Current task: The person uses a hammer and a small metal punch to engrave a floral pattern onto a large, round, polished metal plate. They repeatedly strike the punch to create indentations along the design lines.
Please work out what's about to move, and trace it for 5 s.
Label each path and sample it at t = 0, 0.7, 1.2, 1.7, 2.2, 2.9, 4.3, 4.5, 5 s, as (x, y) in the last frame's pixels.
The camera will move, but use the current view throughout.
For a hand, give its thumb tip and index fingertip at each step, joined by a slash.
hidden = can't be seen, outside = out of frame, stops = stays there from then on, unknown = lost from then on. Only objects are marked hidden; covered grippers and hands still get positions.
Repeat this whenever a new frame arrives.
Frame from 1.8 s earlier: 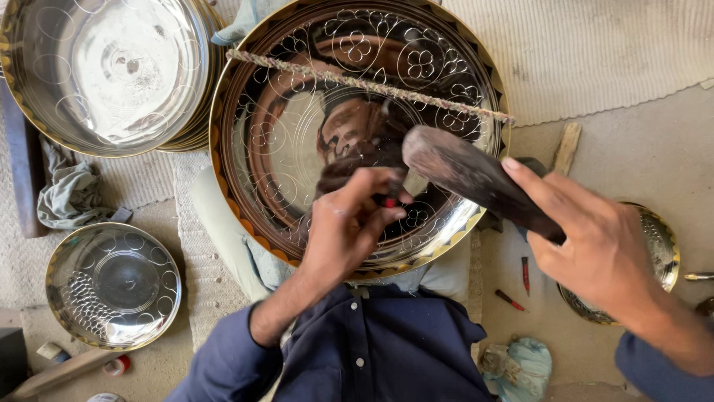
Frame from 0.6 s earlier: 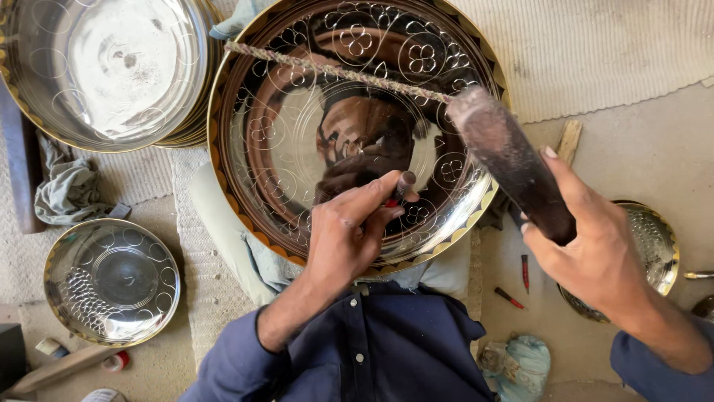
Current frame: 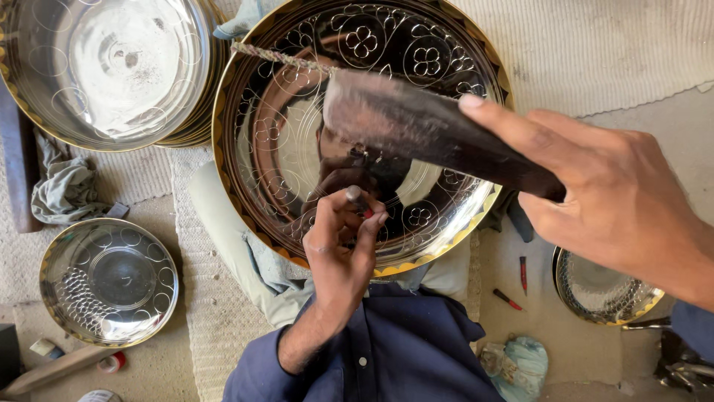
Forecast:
dark wooden mallet: (446, 134) (512, 181) (494, 226) (545, 302) (575, 248) (479, 195) (510, 160) (540, 172) (573, 270)
small metal punch with red band: (360, 205) (404, 192) (420, 214) (441, 258) (431, 213) (401, 200) (407, 194) (424, 204) (443, 235)
left hand: (376, 213)/(360, 193) (403, 211)/(410, 175) (409, 223)/(440, 192) (415, 261)/(460, 262) (413, 228)/(452, 199) (390, 214)/(410, 178) (404, 218)/(409, 170) (415, 230)/(434, 184) (423, 254)/(464, 221)
right hand: (530, 182)/(466, 109) (537, 218)/(556, 160) (536, 265)/(538, 225) (500, 282)/(556, 274) (523, 262)/(608, 239) (537, 235)/(517, 174) (552, 226)/(522, 147) (544, 244)/(541, 165) (537, 290)/(601, 249)

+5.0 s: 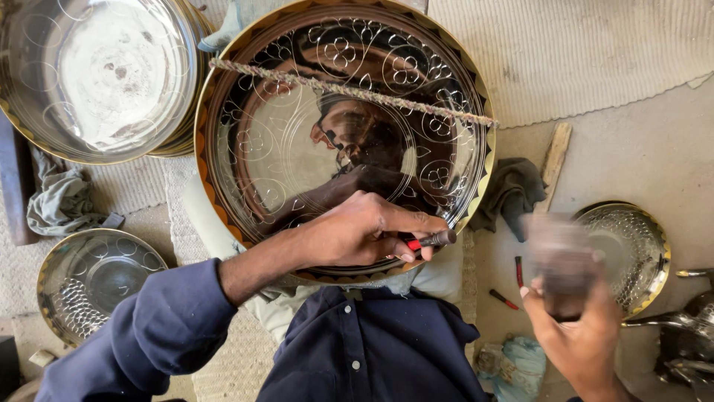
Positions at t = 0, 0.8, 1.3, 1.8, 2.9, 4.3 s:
dark wooden mallet: (561, 271) (550, 273) (502, 255) (482, 209) (509, 172) (519, 276)
small metal punch with red band: (430, 240) (438, 252) (435, 239) (385, 206) (398, 203) (441, 253)
left hand: (411, 260)/(449, 226) (409, 255)/(464, 243) (412, 254)/(450, 230) (386, 223)/(389, 185) (392, 221)/(400, 190) (408, 246)/(467, 248)
right hand: (527, 292)/(588, 250) (518, 296)/(574, 267) (520, 290)/(540, 254) (518, 256)/(509, 196) (551, 217)/(542, 136) (522, 288)/(556, 266)

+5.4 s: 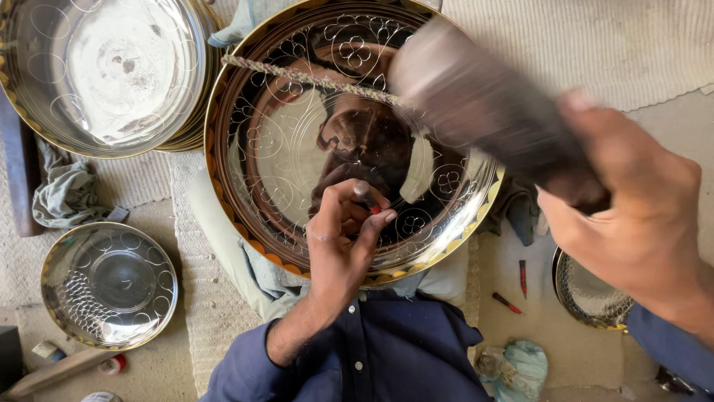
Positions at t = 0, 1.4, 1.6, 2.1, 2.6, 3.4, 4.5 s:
dark wooden mallet: (502, 117) (531, 235) (564, 270) (512, 258) (531, 173) (478, 186) (500, 193)
small metal punch with red band: (367, 201) (453, 232) (456, 247) (451, 240) (414, 196) (398, 205) (422, 202)
left hand: (386, 212)/(366, 191) (431, 241)/(475, 225) (429, 253)/(483, 252) (431, 247)/(479, 236) (396, 211)/(415, 177) (390, 216)/(412, 192) (413, 216)/(434, 186)
right hand: (549, 171)/(552, 96) (519, 278)/(561, 229) (517, 289)/(576, 267) (514, 284)/(546, 260) (528, 232)/(539, 166) (543, 210)/(513, 155) (548, 238)/(534, 172)

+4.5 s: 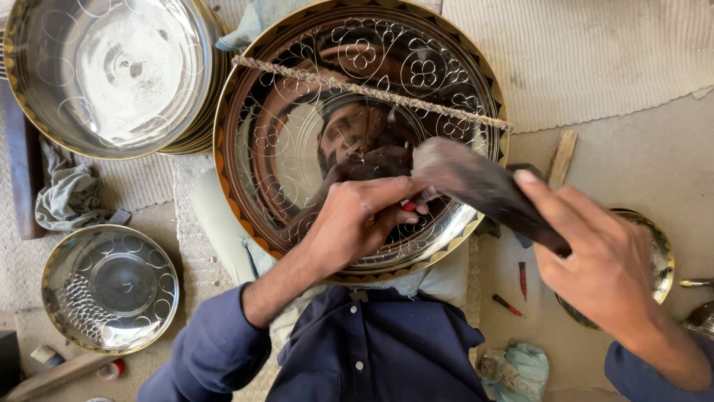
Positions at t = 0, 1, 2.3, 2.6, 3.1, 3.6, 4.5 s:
dark wooden mallet: (493, 192) (537, 258) (532, 214) (582, 214) (508, 167) (457, 130) (528, 216)
small metal punch with red band: (418, 200) (424, 170) (457, 198) (461, 206) (436, 179) (397, 179) (327, 162)
left hand: (410, 214)/(430, 184) (423, 189)/(430, 149) (432, 206)/(482, 182) (431, 213)/(487, 197) (414, 191)/(448, 151) (396, 195)/(393, 155) (327, 179)/(326, 149)
right hand: (540, 236)/(526, 171) (468, 253)/(527, 232) (529, 266)/(570, 219) (521, 263)/(596, 220) (543, 221)/(554, 162) (520, 182)/(506, 118) (456, 241)/(503, 213)

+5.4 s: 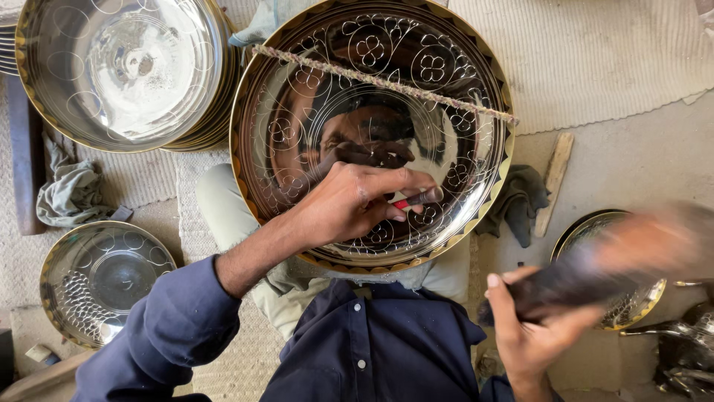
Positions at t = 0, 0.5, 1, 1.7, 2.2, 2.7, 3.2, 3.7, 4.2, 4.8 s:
dark wooden mallet: (597, 268) (474, 259) (513, 280) (477, 173) (460, 181) (536, 210) (471, 258) (523, 229) (458, 172) (455, 152)
small metal punch with red band: (417, 200) (427, 238) (426, 248) (390, 181) (372, 177) (403, 196) (419, 235) (414, 217) (368, 184) (364, 184)
left hand: (398, 212)/(429, 185) (401, 231)/(452, 234) (403, 253)/(445, 252) (374, 197)/(390, 161) (372, 197)/(375, 158) (383, 212)/(412, 179) (394, 233)/(444, 231) (384, 226)/(428, 207) (365, 199)/(366, 157) (372, 202)/(366, 164)
right hand: (496, 275)/(573, 263) (464, 291)/(517, 273) (470, 291)/(515, 281) (496, 232)/(511, 168) (512, 230)/(499, 164) (514, 250)/(552, 221) (467, 288)/(515, 263) (480, 273)/(518, 233) (507, 213)/(522, 144) (516, 197)/(498, 131)

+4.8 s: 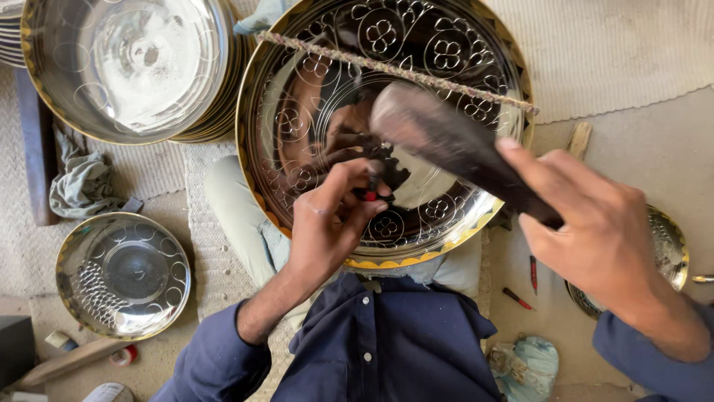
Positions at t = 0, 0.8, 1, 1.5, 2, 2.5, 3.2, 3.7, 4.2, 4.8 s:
dark wooden mallet: (466, 153) (488, 246) (491, 256) (498, 216) (481, 213) (519, 258) (501, 221) (452, 164) (442, 175) (509, 272)
small metal punch with red band: (371, 185) (421, 217) (422, 230) (411, 210) (406, 206) (419, 237) (381, 195) (365, 195) (352, 197) (414, 239)
left hand: (381, 204)/(374, 166) (396, 230)/(439, 205) (404, 243)/(445, 223) (386, 222)/(424, 191) (386, 223)/(419, 187) (398, 246)/(441, 227) (377, 218)/(384, 177) (368, 216)/(364, 173) (366, 216)/(348, 184) (385, 251)/(437, 228)
right hand: (530, 198)/(512, 133) (479, 287)/(520, 244) (475, 288)/(506, 260) (502, 264)/(520, 210) (500, 262)/(527, 202) (476, 298)/(524, 256) (511, 255)/(554, 221) (510, 219)/(469, 159) (515, 222)/(469, 147) (471, 311)/(519, 279)

